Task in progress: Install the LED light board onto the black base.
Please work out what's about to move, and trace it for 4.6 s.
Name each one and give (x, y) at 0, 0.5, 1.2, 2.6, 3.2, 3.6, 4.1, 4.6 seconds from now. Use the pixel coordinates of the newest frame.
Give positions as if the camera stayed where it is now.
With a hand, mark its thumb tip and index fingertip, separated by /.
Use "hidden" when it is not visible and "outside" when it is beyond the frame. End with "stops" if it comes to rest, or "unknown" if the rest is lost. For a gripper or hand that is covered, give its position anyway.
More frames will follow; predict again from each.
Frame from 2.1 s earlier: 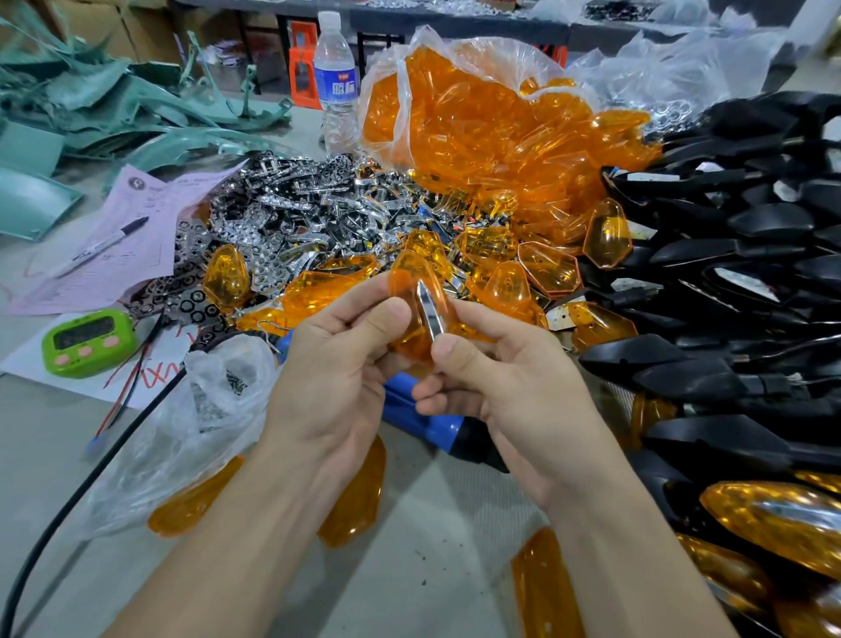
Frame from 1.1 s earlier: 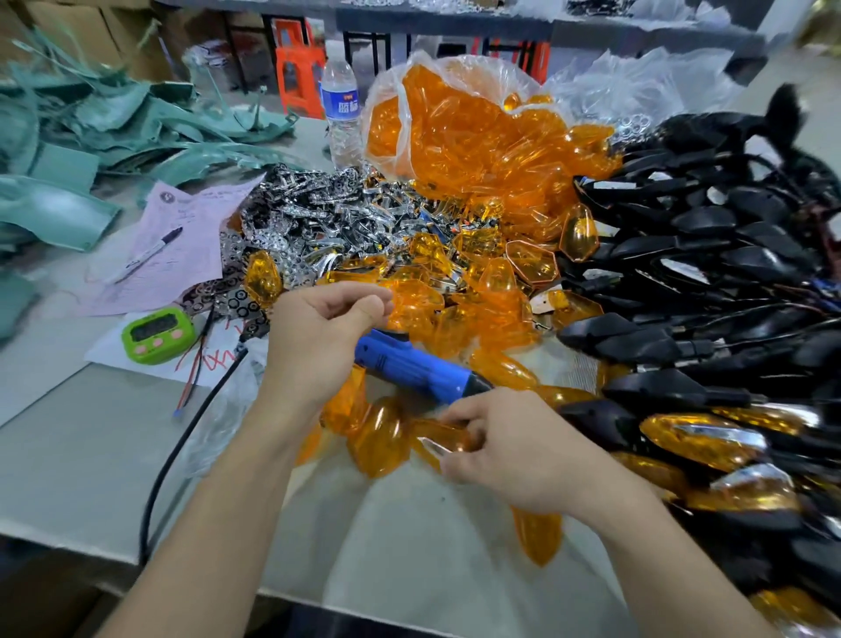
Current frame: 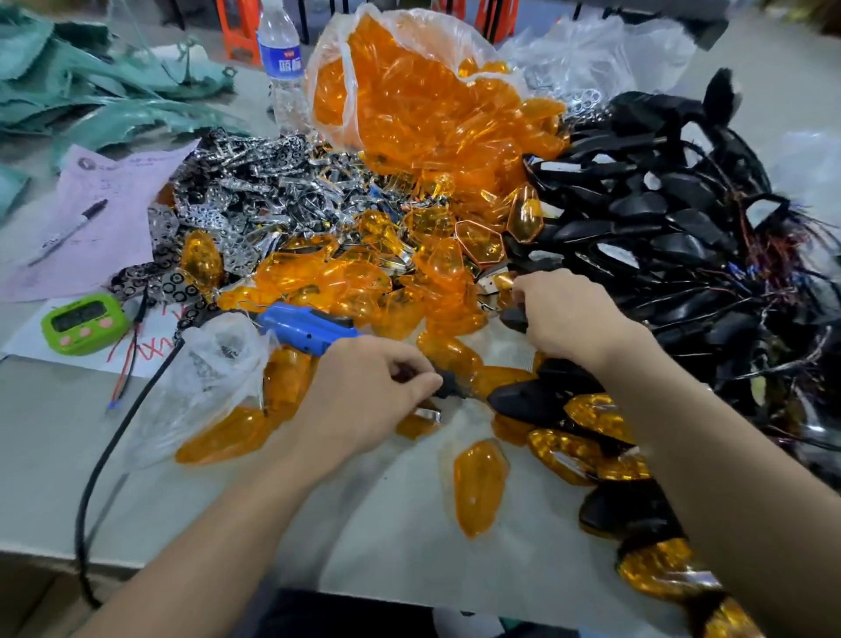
black lamp base with LED board and cable: (522, 318) (517, 281) (397, 266) (373, 274) (364, 283) (362, 288) (363, 291) (297, 270)
left hand: (437, 376)/(433, 378) (498, 266)/(524, 276) (373, 233)/(401, 222) (354, 256)/(376, 234) (366, 264)/(381, 251) (368, 267)/(382, 256) (370, 271)/(396, 272) (299, 260)/(316, 245)
right hand: (535, 320)/(522, 302) (498, 295)/(491, 272) (413, 270)/(405, 290) (380, 282)/(412, 273) (374, 283)/(354, 282) (367, 279)/(352, 286) (369, 282)/(354, 286) (353, 224)/(336, 232)

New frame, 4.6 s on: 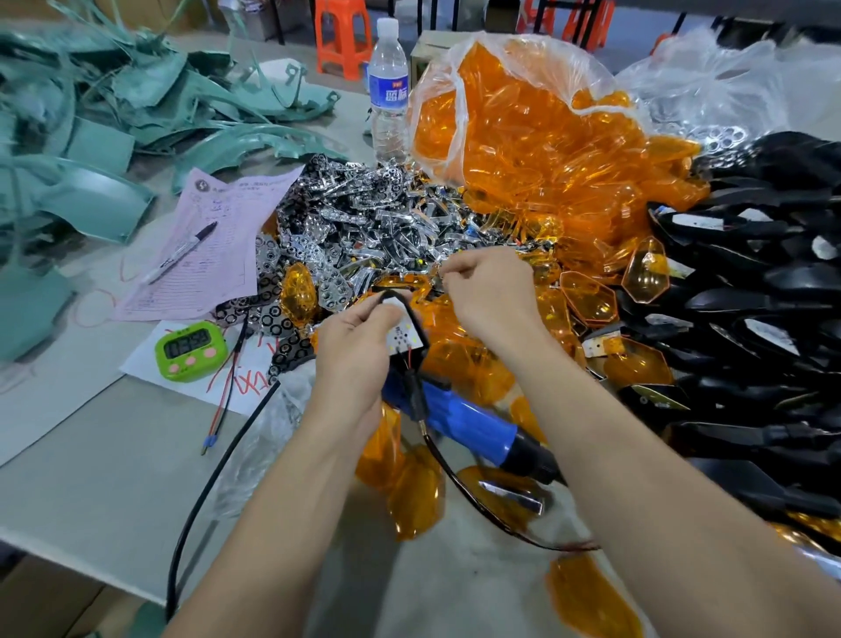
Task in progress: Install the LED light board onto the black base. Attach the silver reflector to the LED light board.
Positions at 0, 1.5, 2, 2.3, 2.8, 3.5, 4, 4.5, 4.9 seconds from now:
black lamp base with LED board and cable: (401, 330) (366, 334) (451, 369) (461, 387) (466, 388) (480, 402) (482, 404) (489, 392) (495, 383)
silver reflector: hidden (371, 289) (474, 358) (475, 375) (479, 381) (489, 394) (492, 396) (497, 383) (495, 376)
left hand: (397, 311)/(419, 301) (361, 317)/(380, 307) (456, 334)/(479, 339) (475, 336)/(498, 342) (471, 348)/(484, 354) (485, 355)/(503, 360) (491, 354)/(503, 359) (489, 339)/(519, 347) (494, 357)/(510, 332)
right hand: (452, 271)/(433, 278) (370, 270)/(362, 268) (479, 373)/(493, 370) (480, 382)/(485, 368) (501, 383)/(499, 386) (502, 390)/(503, 402) (509, 389)/(511, 405) (517, 366)/(519, 392) (514, 362)/(537, 357)

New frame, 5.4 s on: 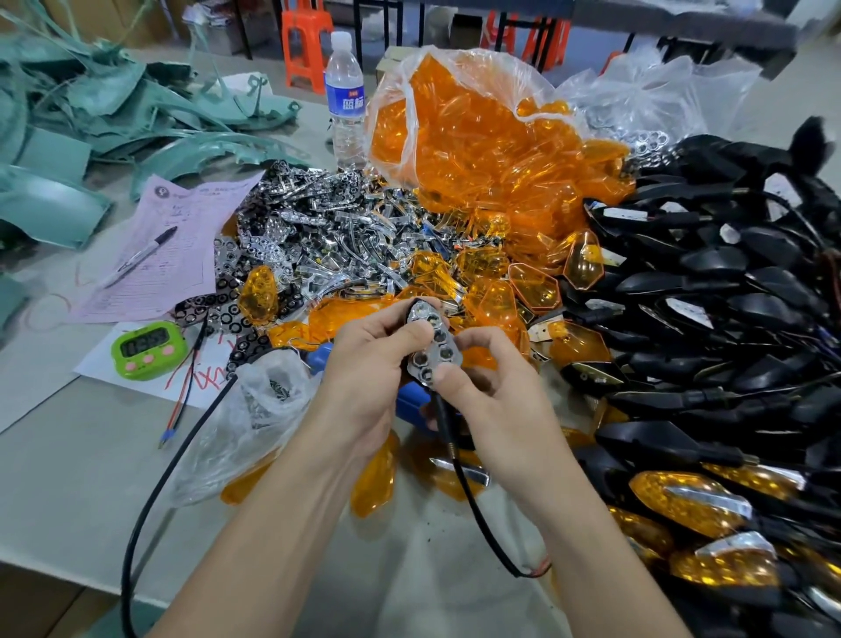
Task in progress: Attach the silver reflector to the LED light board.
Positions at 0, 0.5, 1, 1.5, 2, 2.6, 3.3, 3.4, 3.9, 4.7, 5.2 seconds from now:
black lamp base with LED board and cable: (431, 351) (440, 353) (428, 349) (409, 346) (421, 352) (424, 348) (427, 347) (427, 345) (428, 337) (410, 348) (413, 342)
silver reflector: (431, 345) (439, 346) (425, 344) (408, 339) (419, 345) (420, 340) (424, 339) (425, 337) (427, 331) (410, 334) (412, 331)
left hand: (426, 331)/(445, 310) (431, 330)/(455, 311) (434, 340)/(439, 321) (415, 326)/(417, 310) (430, 335)/(435, 317) (431, 333)/(437, 312) (440, 334)/(445, 317) (442, 332)/(449, 314) (436, 321)/(441, 300) (407, 308)/(418, 297) (418, 310)/(433, 312)
right hand: (436, 359)/(446, 347) (441, 368)/(458, 345) (428, 369)/(448, 344) (432, 369)/(449, 368) (446, 360)/(443, 376) (431, 355)/(413, 372) (432, 352)/(419, 373) (432, 352)/(417, 372) (426, 362)/(414, 373) (435, 370)/(419, 390) (443, 378)/(444, 403)

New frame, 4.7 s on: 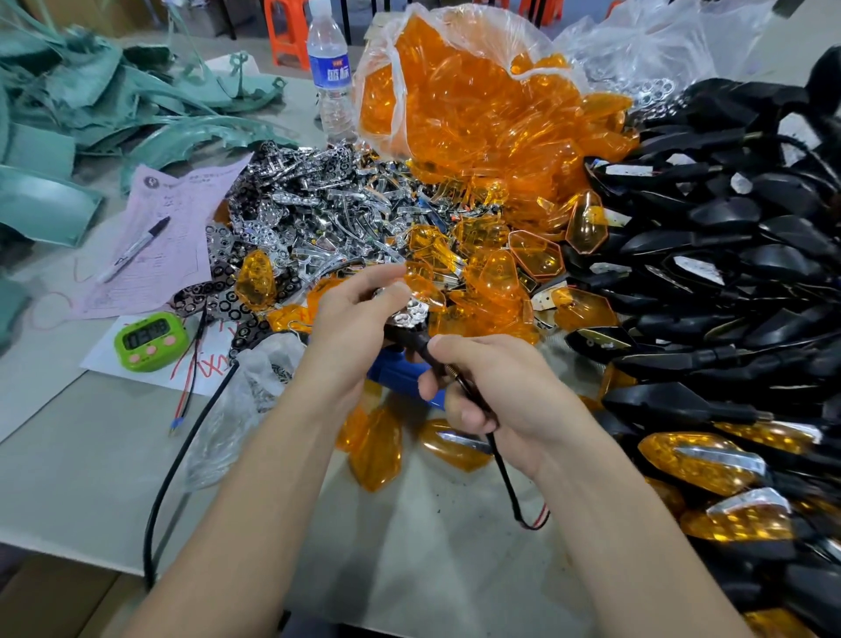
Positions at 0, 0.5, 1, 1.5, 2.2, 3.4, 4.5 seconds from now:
black lamp base with LED board and cable: (409, 325) (410, 318) (411, 320) (413, 325) (413, 323) (438, 315) (438, 331)
silver reflector: (407, 310) (409, 307) (407, 312) (410, 321) (405, 317) (435, 308) (437, 325)
left hand: (403, 285)/(414, 273) (414, 285)/(429, 286) (413, 326)/(434, 286) (423, 348)/(440, 303) (421, 358)/(430, 305) (414, 294)/(437, 273) (422, 286)/(448, 288)
right hand: (434, 346)/(419, 367) (443, 353)/(445, 378) (448, 356)/(449, 386) (439, 363)/(427, 334) (440, 361)/(430, 337) (445, 317)/(427, 322) (436, 309)/(418, 323)

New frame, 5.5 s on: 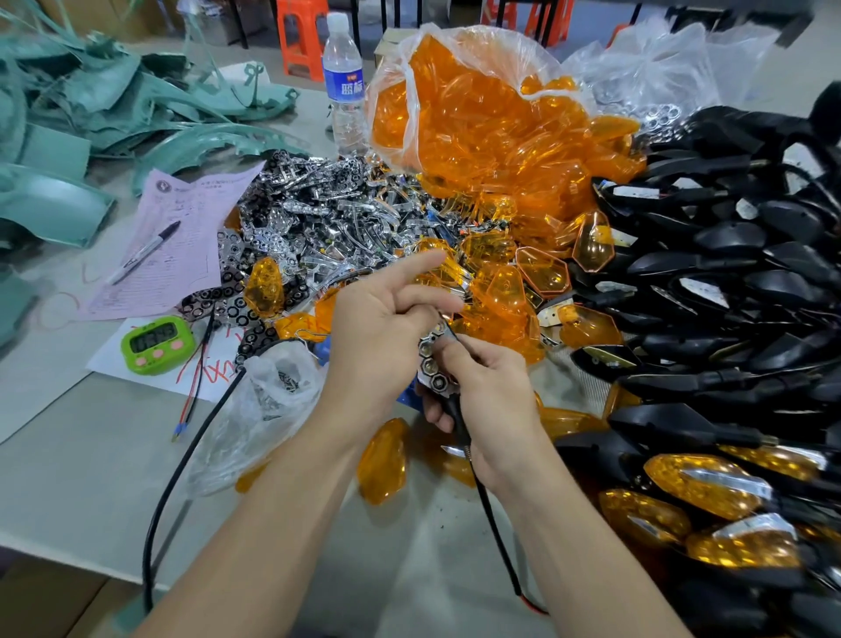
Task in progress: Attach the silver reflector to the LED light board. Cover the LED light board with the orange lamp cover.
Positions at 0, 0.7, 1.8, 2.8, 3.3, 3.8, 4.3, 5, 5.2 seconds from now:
orange lamp cover with chrome strip: (452, 460) (452, 460) (447, 477) (412, 389) (420, 388) (412, 402) (422, 372) (423, 387) (422, 396)
black lamp base with LED board and cable: (440, 364) (436, 345) (379, 395) (397, 385) (404, 384) (414, 402) (442, 354) (442, 362) (441, 369)
silver reflector: (436, 359) (434, 332) (378, 386) hidden hidden hidden hidden hidden hidden
left hand: (424, 314)/(449, 265) (429, 325)/(445, 353) (379, 364)/(395, 359) (370, 328)/(436, 352) (380, 334)/(448, 352) (415, 354)/(430, 365) (417, 339)/(438, 315) (412, 339)/(440, 313) (417, 344)/(451, 325)
right hand: (438, 339)/(417, 361) (429, 346)/(410, 353) (473, 484)/(447, 429) (390, 393)/(411, 353) (403, 393)/(422, 361) (400, 413)/(414, 368) (435, 389)/(443, 335) (429, 389)/(430, 325) (427, 394)/(425, 331)

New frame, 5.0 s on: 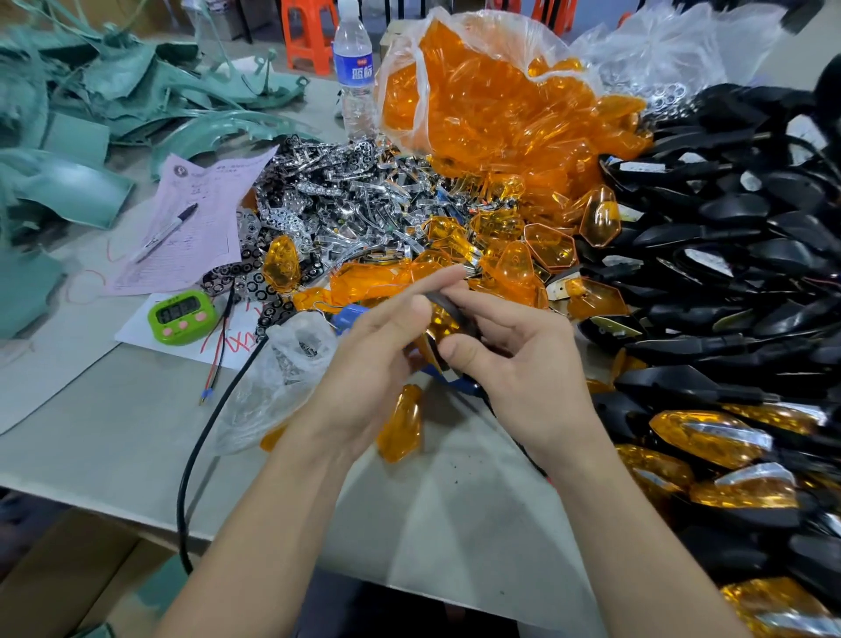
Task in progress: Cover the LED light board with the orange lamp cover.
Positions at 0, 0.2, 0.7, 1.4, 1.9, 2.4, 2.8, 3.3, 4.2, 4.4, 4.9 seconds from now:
orange lamp cover with chrome strip: (440, 335) (440, 338) (460, 340) (496, 307) (497, 313) (511, 317) (505, 334) (486, 331) (487, 316) (490, 324) (483, 335)
black lamp base with LED board and cable: (456, 320) (456, 323) (483, 332) (481, 289) (486, 296) (495, 299) (496, 307) (487, 304) (485, 289) (485, 295) (481, 312)
left hand: (429, 295)/(453, 276) (435, 293)/(465, 284) (460, 302)/(475, 307) (514, 318)/(486, 273) (511, 328)/(469, 324) (498, 328)/(468, 299) (482, 326)/(516, 299) (467, 309)/(514, 282) (475, 301)/(504, 271) (480, 307)/(506, 280) (467, 324)/(497, 294)
right hand: (443, 345)/(444, 284) (442, 349)/(440, 288) (438, 327)/(436, 290) (519, 286)/(486, 267) (499, 314)/(488, 285) (525, 311)/(496, 303) (509, 355)/(500, 304) (443, 360)/(456, 281) (442, 316)/(454, 270) (443, 321)/(457, 275) (446, 337)/(449, 302)

